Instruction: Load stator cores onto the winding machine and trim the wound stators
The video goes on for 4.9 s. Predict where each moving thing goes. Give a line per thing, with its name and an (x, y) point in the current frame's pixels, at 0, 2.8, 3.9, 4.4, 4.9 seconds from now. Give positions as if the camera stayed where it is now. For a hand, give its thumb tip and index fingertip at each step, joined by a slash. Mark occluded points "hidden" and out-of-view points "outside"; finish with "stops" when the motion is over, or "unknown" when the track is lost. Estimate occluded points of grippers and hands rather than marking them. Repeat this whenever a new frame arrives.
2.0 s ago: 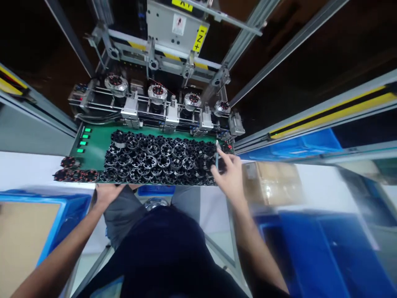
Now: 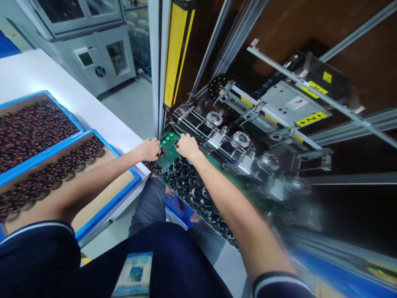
black and silver stator core: hidden hidden (166, 176) (173, 176) (218, 134)
black and silver stator core: hidden hidden (186, 185) (183, 185) (272, 167)
left hand: (158, 157)/(158, 156) (174, 151)/(173, 149) (169, 181)/(171, 175) (172, 180)/(171, 179) (222, 144)/(221, 128)
right hand: (178, 148)/(179, 147) (255, 162)/(252, 157) (183, 180)/(186, 179) (179, 186)/(181, 186) (259, 168)/(273, 156)

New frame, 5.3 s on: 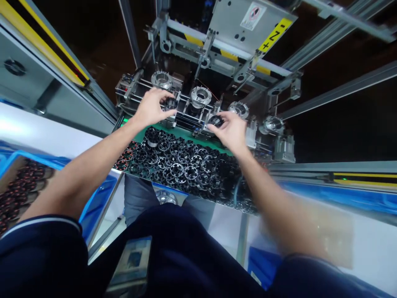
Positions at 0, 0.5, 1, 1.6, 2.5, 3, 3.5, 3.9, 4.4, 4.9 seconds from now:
black and silver stator core: (168, 103) (170, 112) (178, 137) (193, 190) (172, 107) (123, 170) (116, 183) (118, 184) (109, 172) (104, 164)
black and silver stator core: (216, 122) (223, 138) (251, 211) (244, 187) (218, 116) (207, 88) (204, 92) (205, 92) (199, 95) (200, 96)
right hand: (209, 121)/(217, 111) (228, 133)/(223, 122) (289, 285)/(256, 191) (257, 206)/(230, 166) (208, 122)/(215, 109) (197, 94)/(205, 75) (196, 99)/(199, 85) (199, 100)/(200, 85) (189, 114)/(193, 90) (106, 173)/(99, 153)

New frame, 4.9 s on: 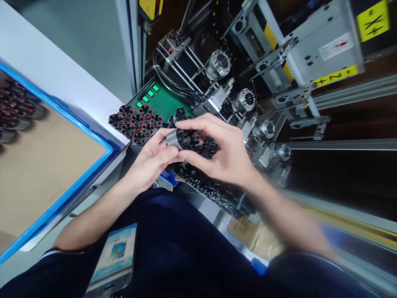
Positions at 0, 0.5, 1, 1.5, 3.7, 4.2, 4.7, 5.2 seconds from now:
black and silver stator core: (179, 140) (225, 58) stops
black and silver stator core: hidden hidden hidden (184, 128) outside outside (310, 169) (266, 129)
black and silver stator core: hidden hidden hidden (198, 131) hidden outside (339, 195) (283, 155)
left hand: (174, 147)/(174, 133) (119, 143)/(115, 139) (122, 140)/(116, 139) (184, 133)/(186, 124) outside outside (319, 186)/(313, 160) (263, 142)/(268, 126)
right hand: (177, 152)/(173, 124) (219, 62)/(228, 48) (213, 71)/(226, 48) (191, 128)/(195, 118) unknown

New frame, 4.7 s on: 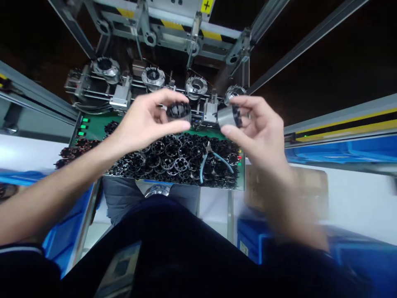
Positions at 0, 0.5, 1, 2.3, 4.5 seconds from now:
black and silver stator core: (179, 112) (166, 98) (159, 134) (132, 171) (196, 84)
black and silver stator core: (230, 118) (221, 103) (251, 82) (237, 91) hidden
left hand: (189, 124)/(187, 100) (173, 108)/(172, 91) (170, 141)/(164, 117) (123, 186)/(124, 175) (126, 76)/(109, 33)
right hand: (221, 129)/(227, 101) (209, 111)/(216, 96) (246, 79)/(251, 65) (223, 113)/(238, 81) (205, 101)/(208, 70)

